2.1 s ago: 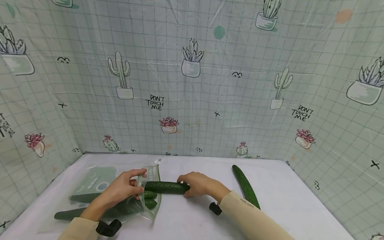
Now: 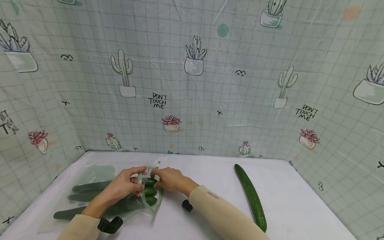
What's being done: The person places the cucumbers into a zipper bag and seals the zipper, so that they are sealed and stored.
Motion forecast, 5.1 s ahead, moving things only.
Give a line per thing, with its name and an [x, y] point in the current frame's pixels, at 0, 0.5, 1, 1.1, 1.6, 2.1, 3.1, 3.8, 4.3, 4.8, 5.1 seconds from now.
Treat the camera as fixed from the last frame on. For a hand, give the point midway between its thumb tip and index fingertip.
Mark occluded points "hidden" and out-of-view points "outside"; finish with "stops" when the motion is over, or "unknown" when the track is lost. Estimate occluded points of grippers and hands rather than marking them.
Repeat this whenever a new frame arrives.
green cucumber: [252, 195] [252, 195] [252, 195] [252, 195] [252, 195] [254, 197] [232, 187] [232, 187] [222, 183] [196, 177] [178, 174]
right hand: [156, 182] [160, 180] [206, 182] [214, 183] [236, 185] [247, 195] [241, 188] [252, 198] [243, 191] [220, 185] [203, 180]

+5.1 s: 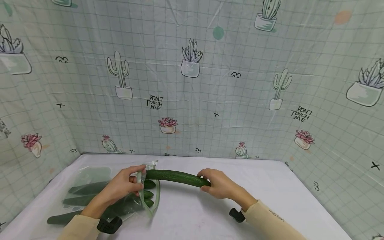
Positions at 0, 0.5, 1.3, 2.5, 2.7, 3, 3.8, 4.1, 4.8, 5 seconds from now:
green cucumber: [175, 176] [146, 174] [128, 172] [131, 173] [131, 173] [130, 172] [125, 171] [124, 171] [118, 172] [116, 173]
left hand: [148, 173] [148, 173] [148, 173] [151, 180] stops
right hand: [200, 182] [172, 178] [156, 173] [165, 178] [165, 178] [163, 176] [158, 177] [158, 178] [156, 183] [152, 183]

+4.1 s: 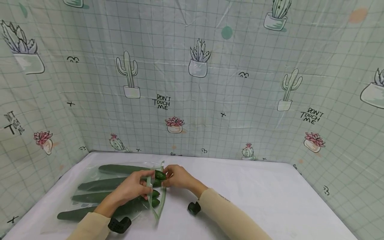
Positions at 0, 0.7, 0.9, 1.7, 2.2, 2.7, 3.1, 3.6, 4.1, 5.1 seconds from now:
green cucumber: [132, 170] [127, 171] [124, 172] [120, 169] stops
left hand: [157, 179] [157, 179] [156, 178] [159, 178] [160, 177] [157, 162] [160, 157] stops
right hand: [164, 178] [162, 182] [159, 182] [167, 171] [167, 167] [165, 162] [164, 165] [163, 165] [164, 164] [165, 167]

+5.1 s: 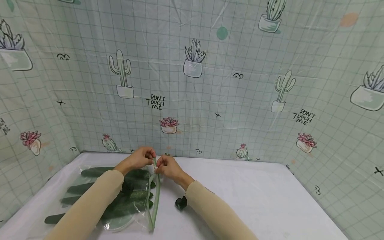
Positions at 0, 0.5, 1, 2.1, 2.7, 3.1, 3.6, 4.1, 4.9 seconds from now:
right hand: [159, 168] [159, 175] [159, 181] [158, 194] [157, 206] [156, 211] [155, 220] [155, 226] [157, 218]

